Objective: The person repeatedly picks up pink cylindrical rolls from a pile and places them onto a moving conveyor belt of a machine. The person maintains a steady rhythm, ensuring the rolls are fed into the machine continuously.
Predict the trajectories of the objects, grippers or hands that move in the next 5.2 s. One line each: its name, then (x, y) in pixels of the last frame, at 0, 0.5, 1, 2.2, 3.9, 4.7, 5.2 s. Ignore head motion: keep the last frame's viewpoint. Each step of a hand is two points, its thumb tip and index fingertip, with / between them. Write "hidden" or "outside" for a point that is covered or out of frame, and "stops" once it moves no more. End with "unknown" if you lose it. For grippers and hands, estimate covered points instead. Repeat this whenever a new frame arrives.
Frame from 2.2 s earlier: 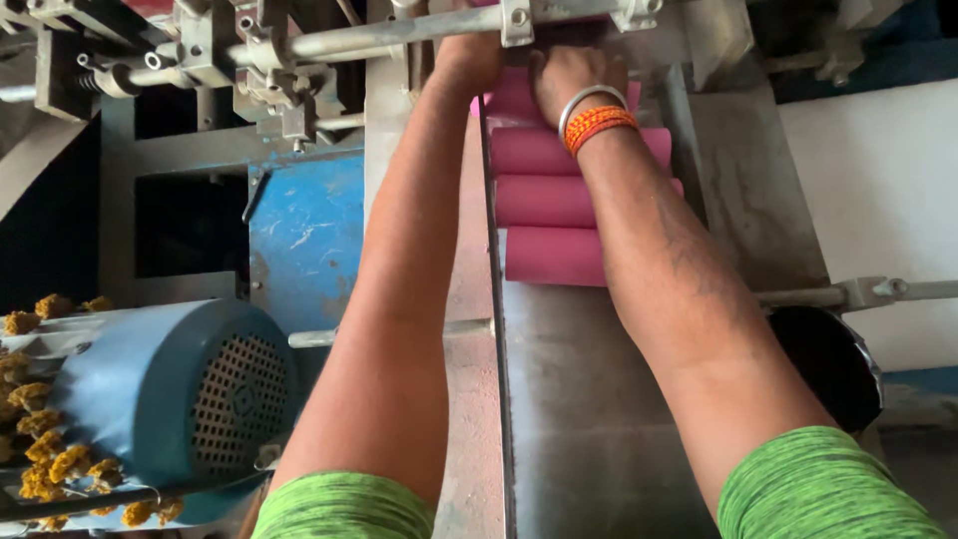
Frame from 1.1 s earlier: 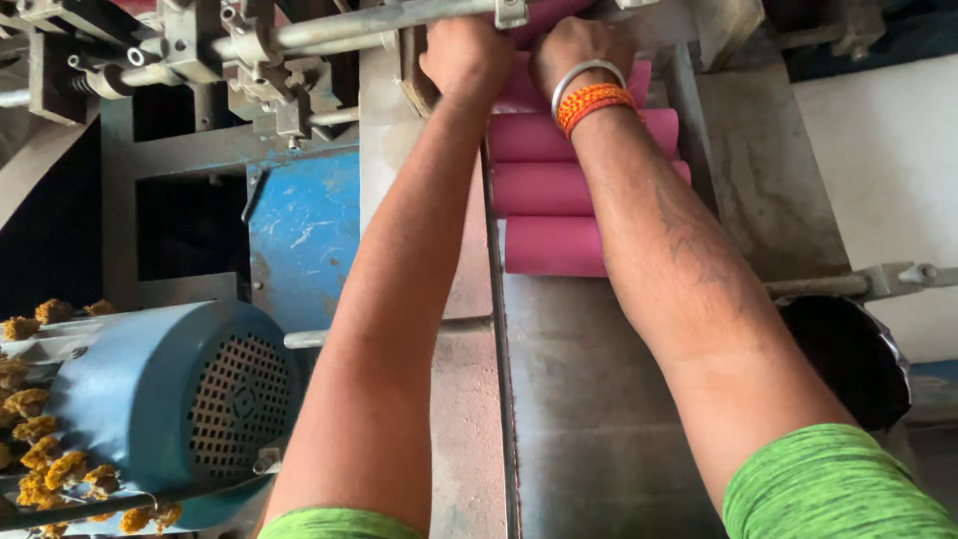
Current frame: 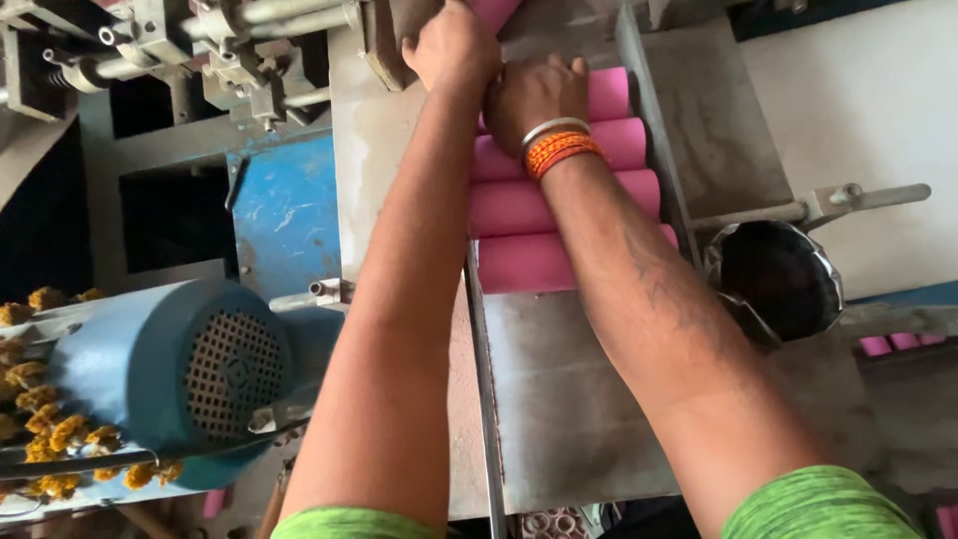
pink cardboard roll: (493, 15) outside outside outside hidden hidden hidden
pink cardboard roll: (561, 99) (567, 103) (562, 98) (554, 95) (567, 149) (568, 144) (554, 177)
pink cardboard roll: (560, 151) (560, 151) (560, 151) (570, 137) (579, 194) (583, 186) (569, 216)
left hand: (469, 25)/(463, 18) (523, 22)/(481, 2) (507, 24)/(472, 22) outside outside outside unknown
right hand: (496, 74)/(511, 87) (506, 95)/(517, 82) (494, 100)/(514, 88) (487, 122)/(520, 86) (508, 155)/(533, 131) (502, 170)/(532, 125) (491, 212)/(523, 153)

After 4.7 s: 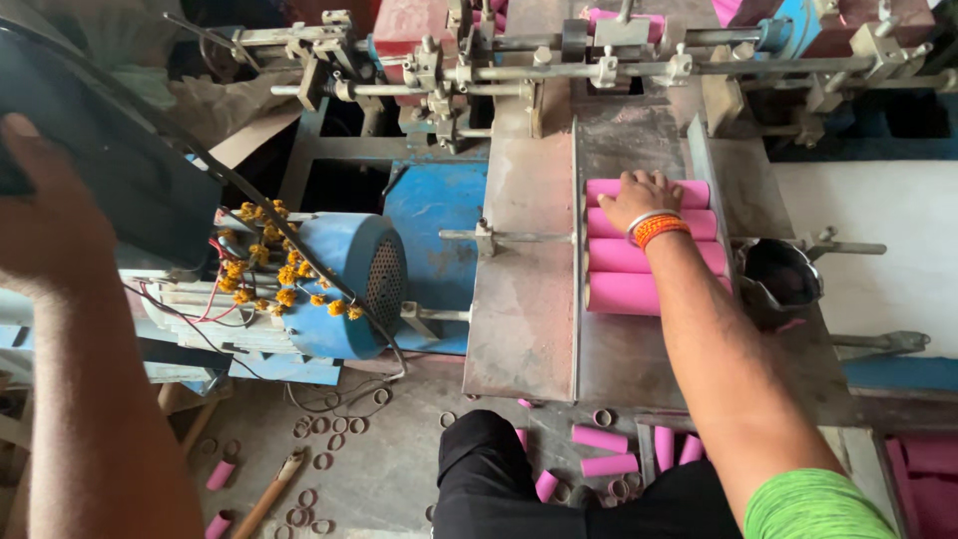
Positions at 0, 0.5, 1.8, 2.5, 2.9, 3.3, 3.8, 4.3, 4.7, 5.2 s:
pink cardboard roll: (647, 193) (638, 204) (640, 136) (622, 93) (622, 99) (646, 111) (602, 143) (604, 164) (592, 171) (587, 163)
pink cardboard roll: (650, 225) (641, 234) (641, 164) (625, 117) (624, 124) (637, 141) (605, 168) (596, 194) (588, 200) (585, 191)
pink cardboard roll: (656, 258) (656, 258) (645, 191) (629, 137) (628, 143) (632, 177) (613, 196) (601, 206) stops
pink cardboard roll: (656, 293) (656, 293) (649, 222) (631, 161) (630, 166) (625, 215) (606, 233) stops
pink cardboard roll: hidden hidden hidden hidden hidden hidden hidden hidden (865, 474) (890, 363)
right hand: (599, 199)/(622, 179) (592, 217)/(620, 187) (611, 144)/(620, 123) (597, 106)/(612, 84) (594, 117)/(619, 97) (604, 165)/(629, 128) (561, 213)/(599, 176) outside (921, 449)/outside (940, 380)/outside

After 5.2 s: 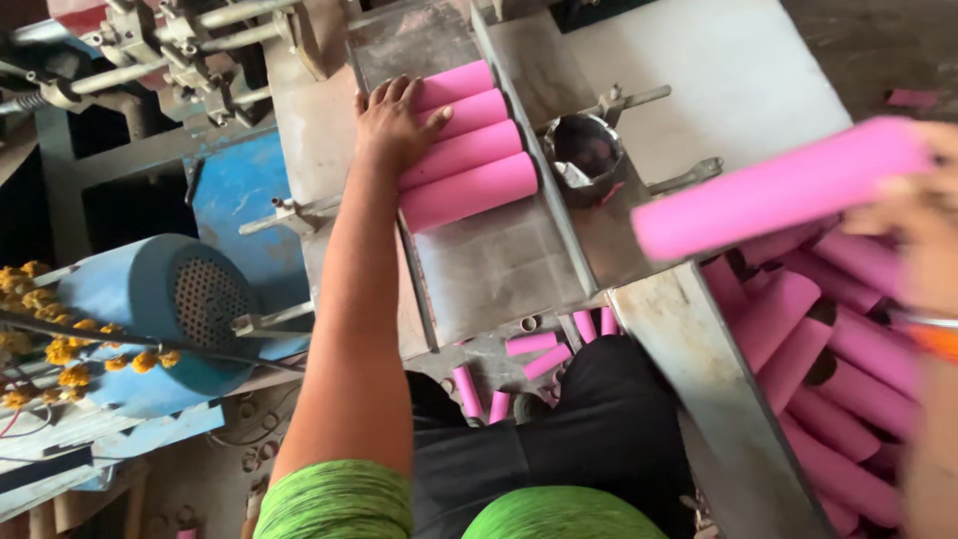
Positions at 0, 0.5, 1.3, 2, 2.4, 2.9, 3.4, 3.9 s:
pink cardboard roll: (433, 90) (435, 80) (438, 61) (443, 66) (435, 48) (460, 42) (452, 39) (452, 41)
pink cardboard roll: (445, 121) (444, 118) (449, 94) (453, 96) (445, 81) (462, 78) stops
pink cardboard roll: (778, 189) (491, 198) stops
pink cardboard roll: hidden hidden hidden (840, 285) (501, 222) stops
pink cardboard roll: hidden hidden hidden (859, 395) (516, 264) stops
left hand: (451, 112)/(417, 76) (437, 105)/(413, 64) (448, 89)/(413, 53) (457, 80)/(423, 55) (439, 71)/(401, 37) (454, 63)/(435, 36) (448, 64)/(424, 33) (456, 63)/(419, 32)
right hand: (822, 193)/(841, 140) (804, 242)/(814, 226) (735, 294)/(725, 274) (767, 240)/(780, 208) (646, 242)/(648, 227) (829, 376)/(851, 349) (843, 352)/(843, 340) (846, 293)/(845, 257)

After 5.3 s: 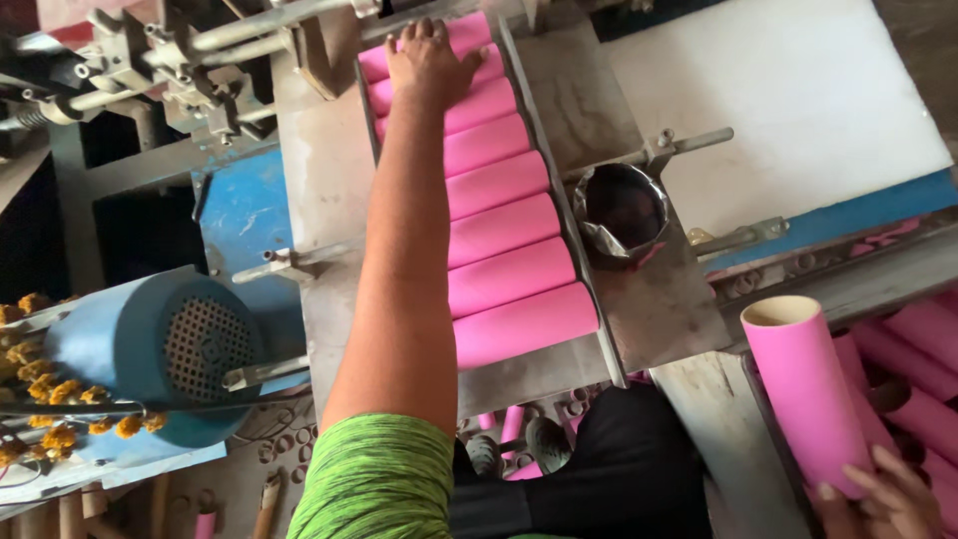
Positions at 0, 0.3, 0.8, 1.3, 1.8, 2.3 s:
pink cardboard roll: (425, 46) (421, 41) (392, 5) (392, 5) hidden hidden
pink cardboard roll: (437, 78) (433, 73) (402, 35) (402, 35) hidden hidden
pink cardboard roll: (810, 398) (790, 394) (789, 384) (609, 378) (462, 322) (450, 282)
left hand: (485, 55)/(437, 20) (485, 40)/(432, 9) (479, 81)/(436, 39) (515, 444)/(498, 386) (464, 343)/(446, 289) (437, 347)/(416, 301)
right hand: (822, 484)/(844, 476) (801, 473)/(824, 479) (807, 467)/(835, 457) (683, 414)/(702, 373) (785, 410)/(808, 384) (852, 441)/(867, 412)

